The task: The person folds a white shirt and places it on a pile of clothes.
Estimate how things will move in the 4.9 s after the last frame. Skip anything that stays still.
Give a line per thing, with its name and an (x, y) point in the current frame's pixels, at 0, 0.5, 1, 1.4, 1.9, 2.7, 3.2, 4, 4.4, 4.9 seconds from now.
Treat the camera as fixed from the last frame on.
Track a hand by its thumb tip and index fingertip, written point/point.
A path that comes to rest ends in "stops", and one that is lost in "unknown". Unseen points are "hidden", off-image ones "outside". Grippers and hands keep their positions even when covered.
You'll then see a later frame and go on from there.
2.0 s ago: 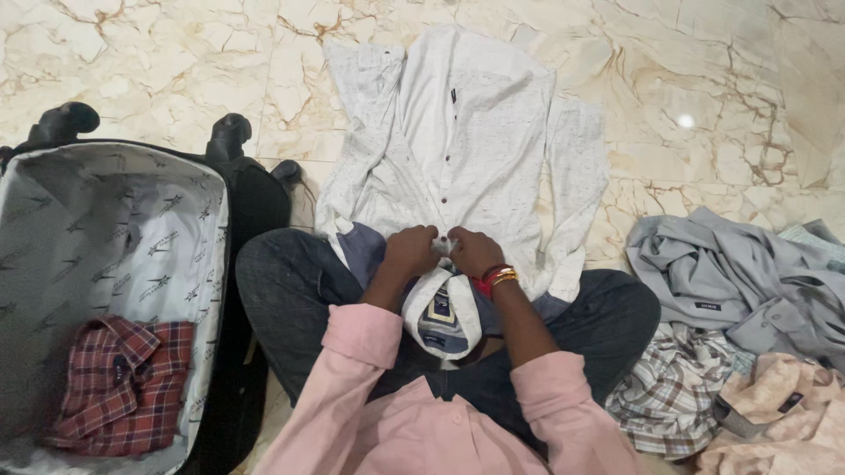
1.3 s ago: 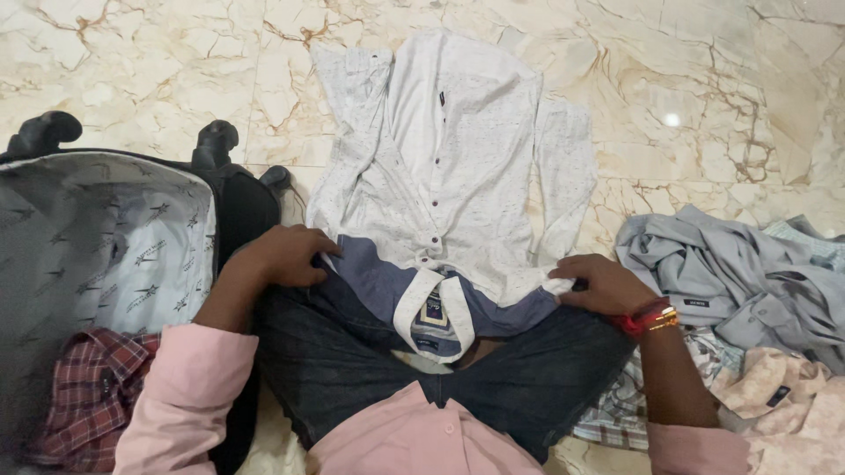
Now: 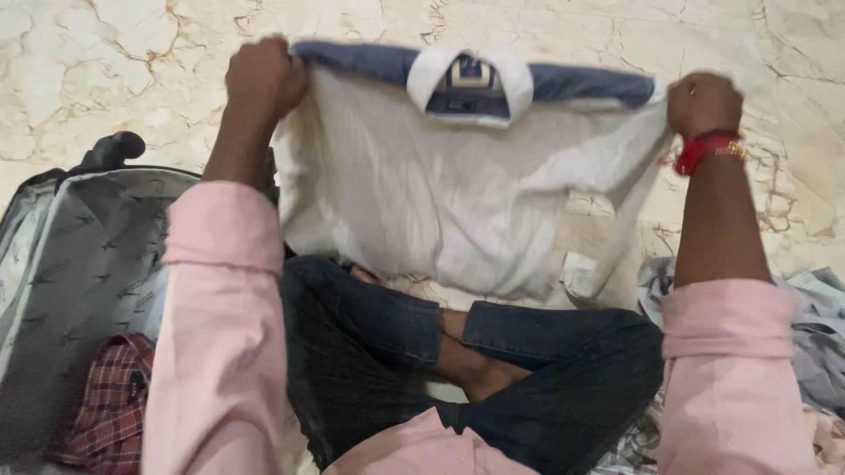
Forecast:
white button-up shirt with blue yoke: (456, 178) (533, 67) (460, 191) (466, 231) (457, 269) (465, 255) stops
left hand: (300, 51)/(285, 52) (303, 44)/(297, 34) (340, 247)/(339, 238) (292, 291)/(295, 274) (360, 224)/(354, 203) (403, 189)/(380, 168) (412, 178)/(398, 150) (412, 193)/(396, 172) (411, 196)/(397, 175) (404, 159)/(380, 148)
right hand: (675, 82)/(677, 84) (740, 125)/(738, 121) (623, 266)/(624, 258) (704, 349)/(700, 347) (569, 307)/(564, 296) (478, 244)/(479, 238) (478, 247)/(479, 242) stops

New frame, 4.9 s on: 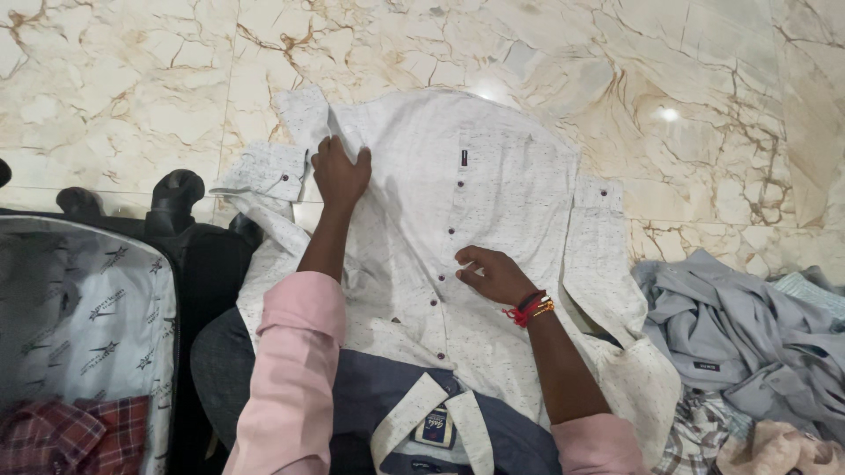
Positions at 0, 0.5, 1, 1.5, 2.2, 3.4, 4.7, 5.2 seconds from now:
white button-up shirt with blue yoke: (444, 273) (444, 272) (444, 274) (444, 272) (444, 275) (436, 275) (432, 288) (432, 290)
left hand: (369, 153)/(338, 137) (459, 183)/(431, 129) (470, 151)/(443, 101) (440, 176)/(436, 145) (455, 155)/(442, 144) (418, 244)/(408, 227) (421, 275)/(416, 271) (426, 275)/(417, 265)
right hand: (458, 273)/(459, 261) (460, 274)/(459, 261) (457, 276)/(457, 259) (454, 279)/(454, 261) (454, 287)/(451, 267) (448, 289)/(448, 275) (439, 278)/(439, 277) (440, 275)/(439, 274)

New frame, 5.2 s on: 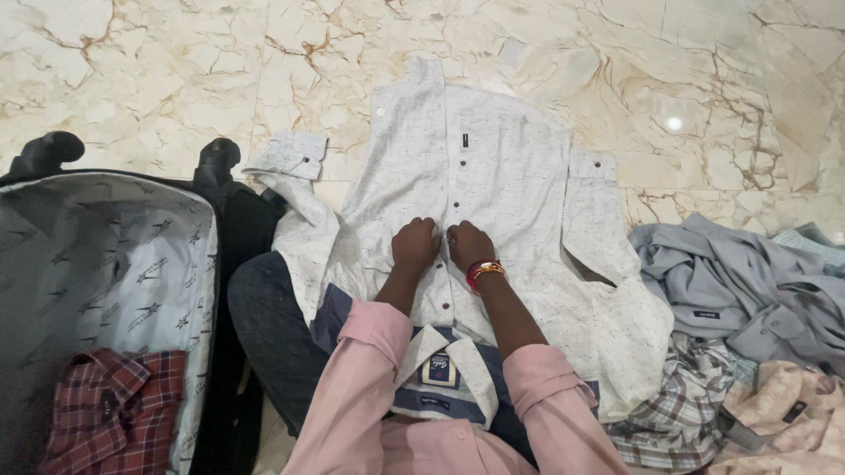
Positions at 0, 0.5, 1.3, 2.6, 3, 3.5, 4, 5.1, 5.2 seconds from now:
left hand: (438, 236)/(430, 229) (430, 228)/(429, 220) (444, 228)/(437, 228) (449, 235)/(445, 230) stops

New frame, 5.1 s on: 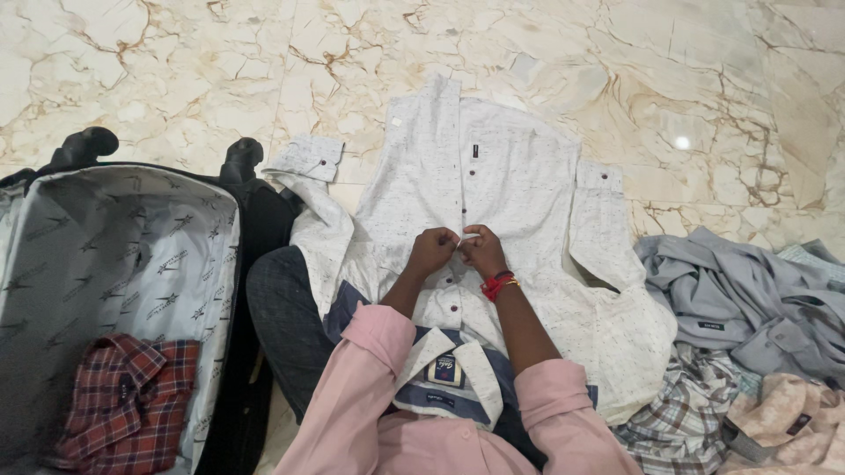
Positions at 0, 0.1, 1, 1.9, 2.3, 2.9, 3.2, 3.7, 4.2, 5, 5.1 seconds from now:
left hand: (452, 242)/(455, 240) (453, 243)/(454, 241) (457, 246)/(455, 240) (453, 244)/(456, 239) (454, 243)/(455, 238) (452, 249)/(448, 249) (454, 251)/(447, 251) (452, 254)/(447, 251) (453, 254)/(448, 250) (444, 266)/(431, 261) (445, 269)/(431, 262)
right hand: (461, 244)/(465, 232) (460, 244)/(464, 232) (463, 242)/(464, 231) (463, 244)/(464, 230) (462, 244)/(462, 230) (461, 250)/(456, 238) (462, 253)/(455, 240) (461, 250)/(455, 242) (460, 255)/(454, 246) (451, 270)/(449, 268) (452, 270)/(449, 271)

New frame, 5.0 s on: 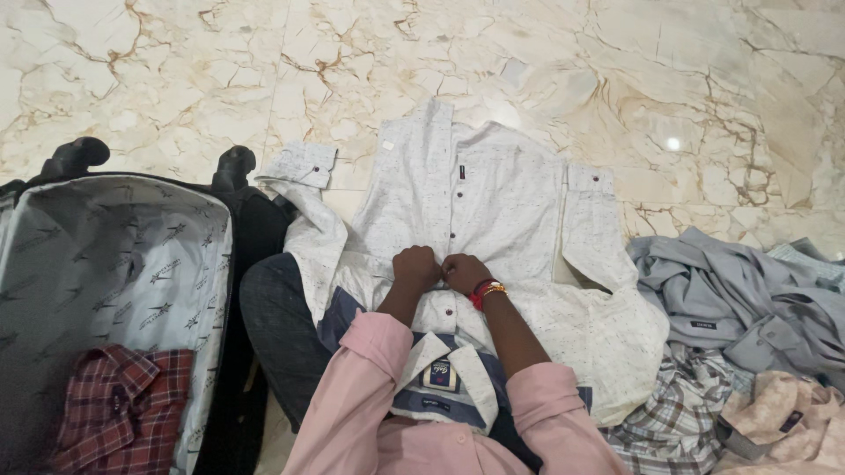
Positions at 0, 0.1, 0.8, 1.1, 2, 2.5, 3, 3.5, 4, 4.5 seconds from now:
left hand: (439, 271)/(427, 266) (441, 275)/(427, 268) (445, 272)/(431, 266) (444, 255)/(437, 257) (439, 255)/(436, 251) (442, 241)/(437, 239) (445, 244)/(444, 243) (449, 240)/(442, 241) (446, 247)/(442, 244) (449, 250)/(446, 246)
right hand: (447, 275)/(445, 273) (447, 276)/(445, 277) (445, 279)/(447, 276) (463, 247)/(460, 248) (455, 257)/(451, 243) (455, 255)/(453, 256) (454, 259)/(454, 256) (453, 255)/(453, 254) (457, 247)/(453, 244) (457, 248)/(455, 245)

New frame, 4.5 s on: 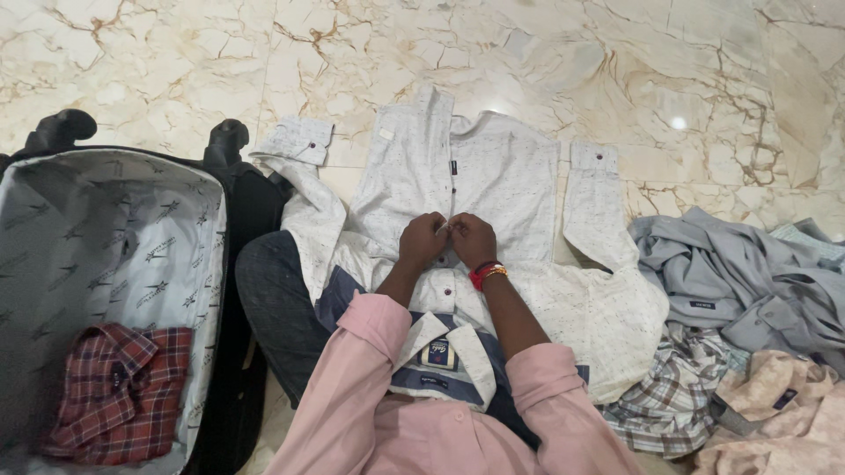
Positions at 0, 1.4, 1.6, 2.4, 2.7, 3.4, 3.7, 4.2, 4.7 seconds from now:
right hand: (454, 228)/(452, 224) (452, 231)/(451, 228) (448, 235)/(449, 231) (447, 243)/(447, 241) (453, 242)/(451, 240) (453, 242)/(451, 239) (454, 238)/(452, 235) stops

